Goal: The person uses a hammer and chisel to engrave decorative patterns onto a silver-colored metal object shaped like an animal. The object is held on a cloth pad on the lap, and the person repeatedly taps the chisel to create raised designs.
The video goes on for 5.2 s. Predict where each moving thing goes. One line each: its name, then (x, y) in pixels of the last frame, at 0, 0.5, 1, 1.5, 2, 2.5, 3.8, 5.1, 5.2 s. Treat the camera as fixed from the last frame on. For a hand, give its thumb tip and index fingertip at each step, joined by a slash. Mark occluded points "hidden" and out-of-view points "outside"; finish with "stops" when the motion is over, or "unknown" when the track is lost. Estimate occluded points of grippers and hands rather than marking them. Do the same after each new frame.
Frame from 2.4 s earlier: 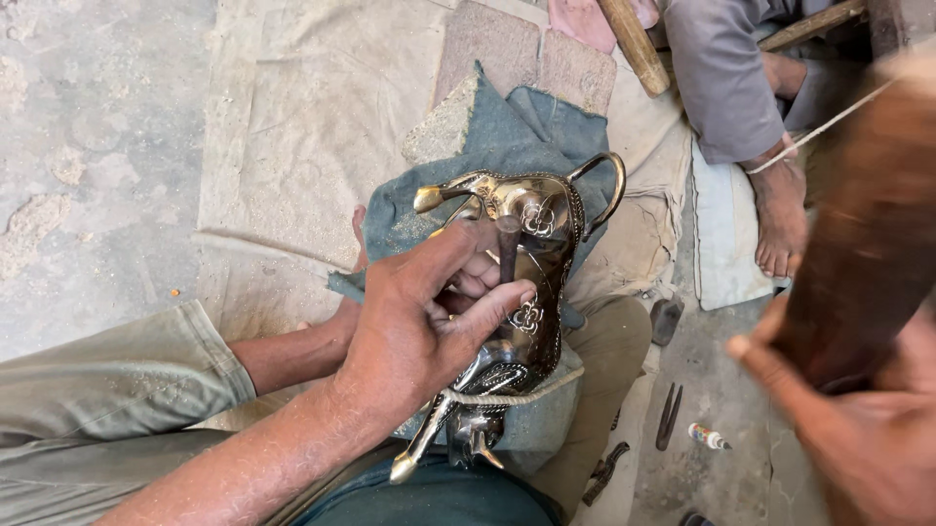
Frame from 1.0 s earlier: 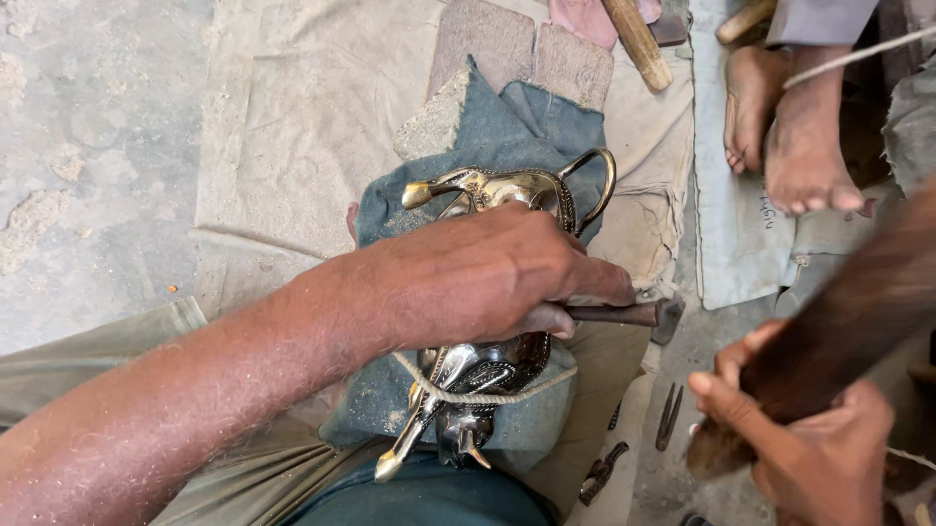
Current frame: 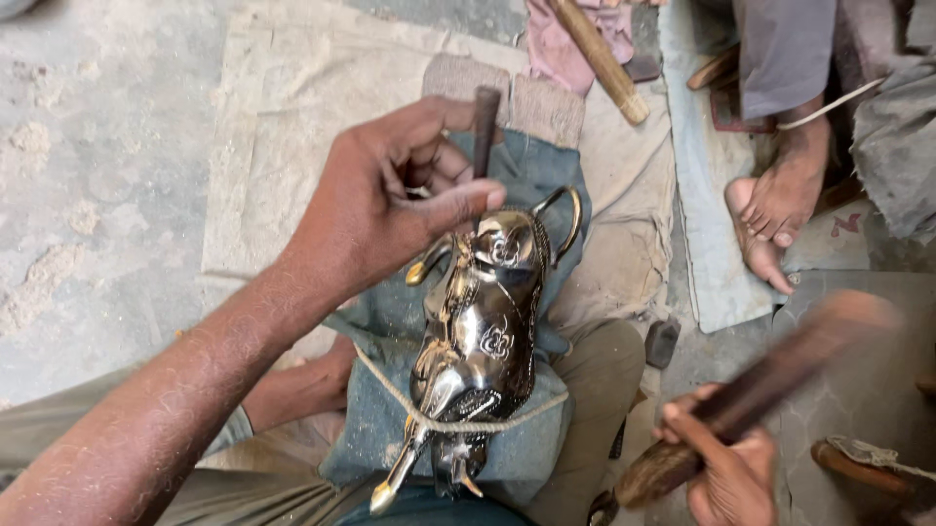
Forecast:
dark steel chisel: (483, 143) (575, 202) (587, 221) (588, 215) (586, 208) (586, 205) (581, 198) (507, 192) (501, 184)
dark wooden mallet stick: (760, 394) (821, 320) (774, 210) (680, 222) (816, 192) (816, 160) (725, 161) (658, 138) (649, 45)
left hand: (494, 202)/(503, 142) (551, 240)/(575, 182) (557, 256)/(592, 199) (563, 252)/(599, 186) (564, 244)/(594, 180) (563, 241)/(593, 179) (565, 232)/(592, 165) (521, 232)/(499, 201) (524, 225)/(498, 198)
right hand: (675, 416)/(694, 395) (720, 393)/(744, 342) (698, 314)/(716, 286) (693, 310)/(701, 282) (700, 275)/(726, 240) (701, 270)/(717, 219) (725, 281)/(733, 247) (803, 160)/(753, 107) (791, 156)/(745, 106)

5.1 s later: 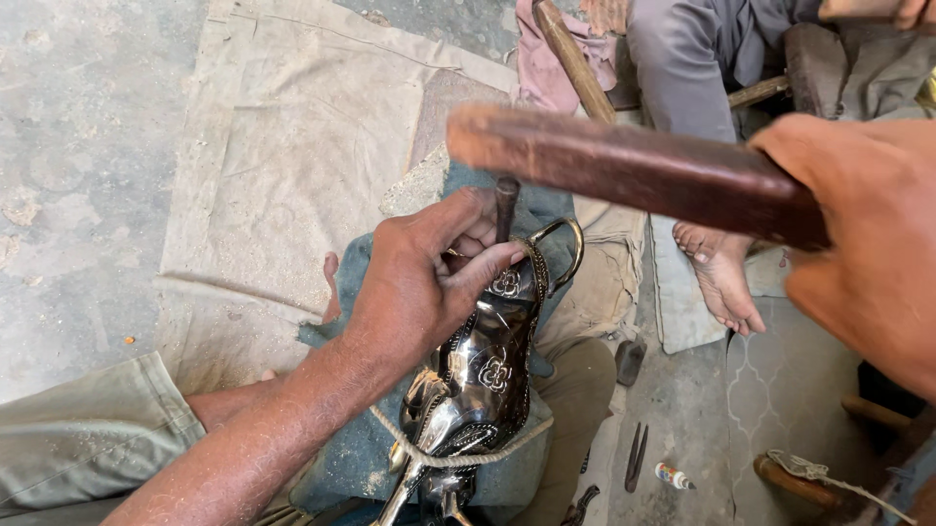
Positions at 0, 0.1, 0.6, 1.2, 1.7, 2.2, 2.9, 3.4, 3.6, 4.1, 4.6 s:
dark steel chisel: (505, 219) (498, 210) (505, 201) (566, 225) (580, 239) (560, 220) (570, 240) (500, 218) (503, 219) (514, 212) (360, 409)
dark wooden mallet stick: (651, 178) (650, 91) (667, 154) (820, 298) (816, 315) (830, 345) (722, 255) (814, 189) (750, 150) (844, 138) (584, 375)
left hand: (516, 260)/(496, 228) (518, 252)/(495, 225) (519, 244)/(510, 197) (547, 267)/(572, 198) (560, 278)/(594, 215) (544, 262)/(564, 201) (546, 279)/(580, 218) (518, 257)/(482, 235) (525, 258)/(485, 240) (530, 246)/(499, 232) (400, 395)/(407, 360)
right hand: (781, 213)/(742, 160) (772, 209)/(735, 159) (784, 220)/(757, 178) (730, 304)/(772, 276) (735, 338)/(766, 304) (758, 331)/(791, 304) (735, 349)/(740, 312) (789, 298)/(800, 280) (819, 266)/(823, 234) (820, 232)/(805, 196) (586, 440)/(602, 399)

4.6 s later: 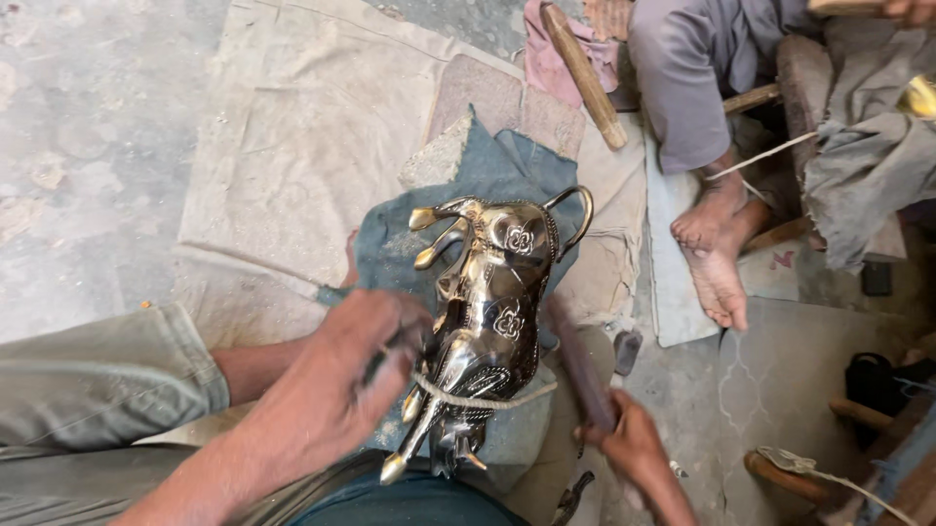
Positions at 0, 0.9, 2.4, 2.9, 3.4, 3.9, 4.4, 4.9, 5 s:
shiny metal bull figurine: (491, 317) (489, 311) (569, 337) (511, 278) (493, 285) (488, 289) (467, 305) (502, 297) (525, 290)
dark steel chisel: (377, 362) hidden hidden hidden (444, 499) (463, 499) (466, 494) (467, 514) (466, 502)
loop of off-white rope: (475, 403) (427, 470) (346, 447) (321, 403) (462, 461) (482, 471) (485, 468) (496, 490) (495, 484)
left hand: (415, 352)/(422, 320) outside (504, 489)/(472, 446) (450, 447)/(420, 398) (447, 501)/(437, 477) (466, 509)/(470, 480) (466, 500)/(468, 477) (466, 522)/(480, 489) (463, 519)/(484, 483)
right hand: (582, 427)/(597, 389) (438, 383)/(426, 357) (558, 421)/(571, 369) (518, 357)/(532, 310) (521, 358)/(534, 307) (521, 359)/(556, 307) (444, 259)/(518, 205) (515, 209)/(539, 200) (583, 206)/(586, 204)

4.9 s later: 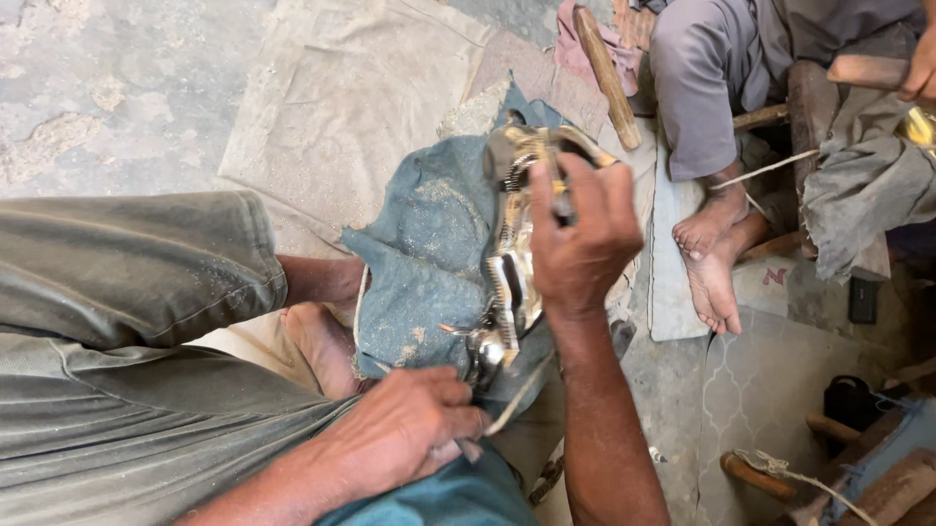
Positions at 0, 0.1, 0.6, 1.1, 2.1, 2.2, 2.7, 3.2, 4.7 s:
shiny metal bull figurine: (521, 251) (541, 251) (548, 232) (494, 258) (502, 294) stops
dark steel chisel: (467, 447) (468, 435) (470, 465) (444, 487) (459, 360) (452, 342) (421, 266) (435, 391) (536, 252)
loop of off-white rope: (500, 418) (501, 408) (512, 437) (498, 419) (539, 318) (547, 307) (477, 322) (489, 326) (489, 326)
left hand: (465, 454)/(481, 427) (464, 449)/(486, 419) (472, 474)/(474, 463) (448, 492)/(454, 440) (483, 352)/(481, 298) (479, 351)/(466, 305) (424, 286)/(433, 258) (454, 384)/(465, 342) (521, 294)/(539, 257)
right hand: (542, 172)/(565, 166) (602, 178)/(605, 179) (644, 178)/(614, 187) (578, 221)/(556, 233) (503, 348)/(522, 348) (506, 327)/(525, 338) (535, 352)/(539, 334) (595, 268)/(575, 269) (569, 373)/(587, 342)

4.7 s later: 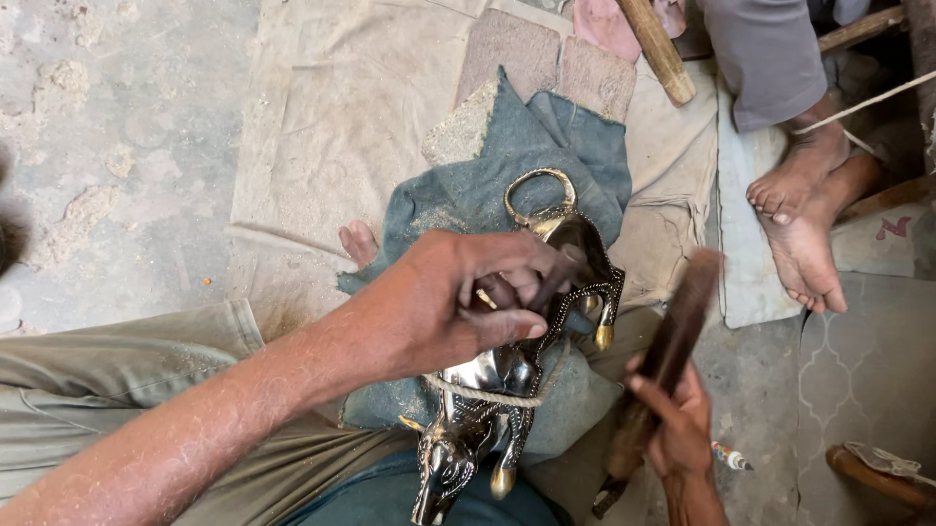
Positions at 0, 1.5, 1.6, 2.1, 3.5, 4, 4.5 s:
dark steel chisel: (553, 282) (528, 279) (520, 275) (555, 292) (500, 288) (544, 290) (594, 335)
dark wooden mallet stick: (665, 365) (747, 176) (652, 234) (716, 193) (687, 145) (691, 253) (708, 375)
left hand: (539, 336)/(558, 286) (519, 324)/(528, 268) (515, 319)/(521, 267) (533, 326)/(553, 283) (508, 328)/(490, 289) (529, 336)/(532, 286) (554, 352)/(610, 322)
right hand: (625, 377)/(646, 337) (707, 307)/(697, 259) (716, 304)/(701, 259) (690, 326)/(685, 275) (667, 253)/(647, 171) (712, 332)/(707, 267) (677, 427)/(705, 383)

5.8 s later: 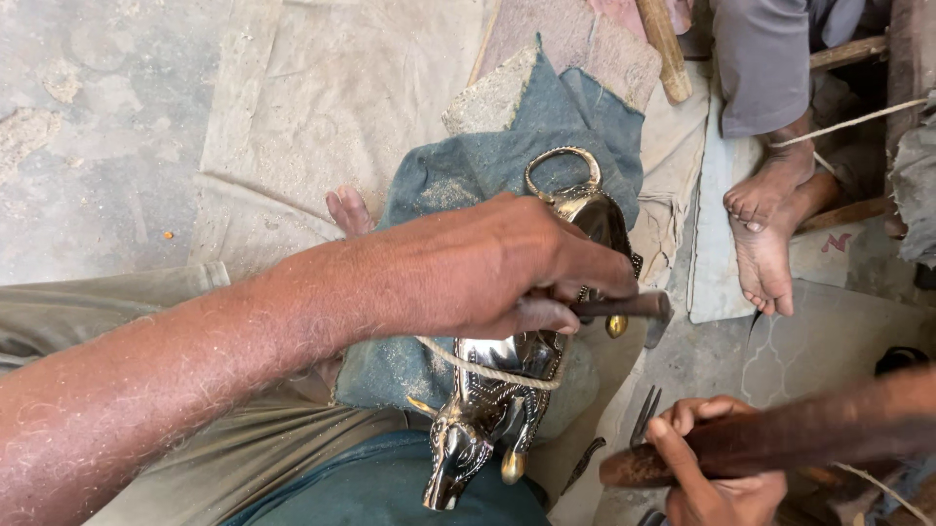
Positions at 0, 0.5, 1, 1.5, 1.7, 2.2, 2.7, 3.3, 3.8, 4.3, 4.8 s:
dark steel chisel: (614, 307) (616, 310) (611, 332) (580, 274) (578, 281) (508, 270) (511, 272) (474, 290) (518, 241) (604, 316) (606, 322)
dark wooden mallet stick: (782, 435) (781, 418) (701, 404) (840, 381) (776, 278) (675, 221) (659, 219) (821, 65) (771, 144) (686, 353) (700, 367)
left hand: (583, 341)/(631, 297) (578, 349)/(637, 297) (572, 355)/(652, 309) (557, 321)/(581, 268) (559, 319)/(584, 253) (522, 312)/(498, 278) (525, 319)/(507, 272) (511, 315)/(468, 307) (536, 289)/(513, 264) (580, 344)/(625, 307) (570, 353)/(621, 319)
right hand: (658, 430)/(704, 403) (661, 452)/(712, 402) (655, 451)/(693, 409) (765, 370)/(853, 304) (750, 338)/(785, 244) (745, 249)/(686, 193) (728, 239)/(678, 169) (681, 193)/(662, 113) (739, 232)/(741, 167) (601, 387)/(631, 361) (618, 392)/(647, 373)

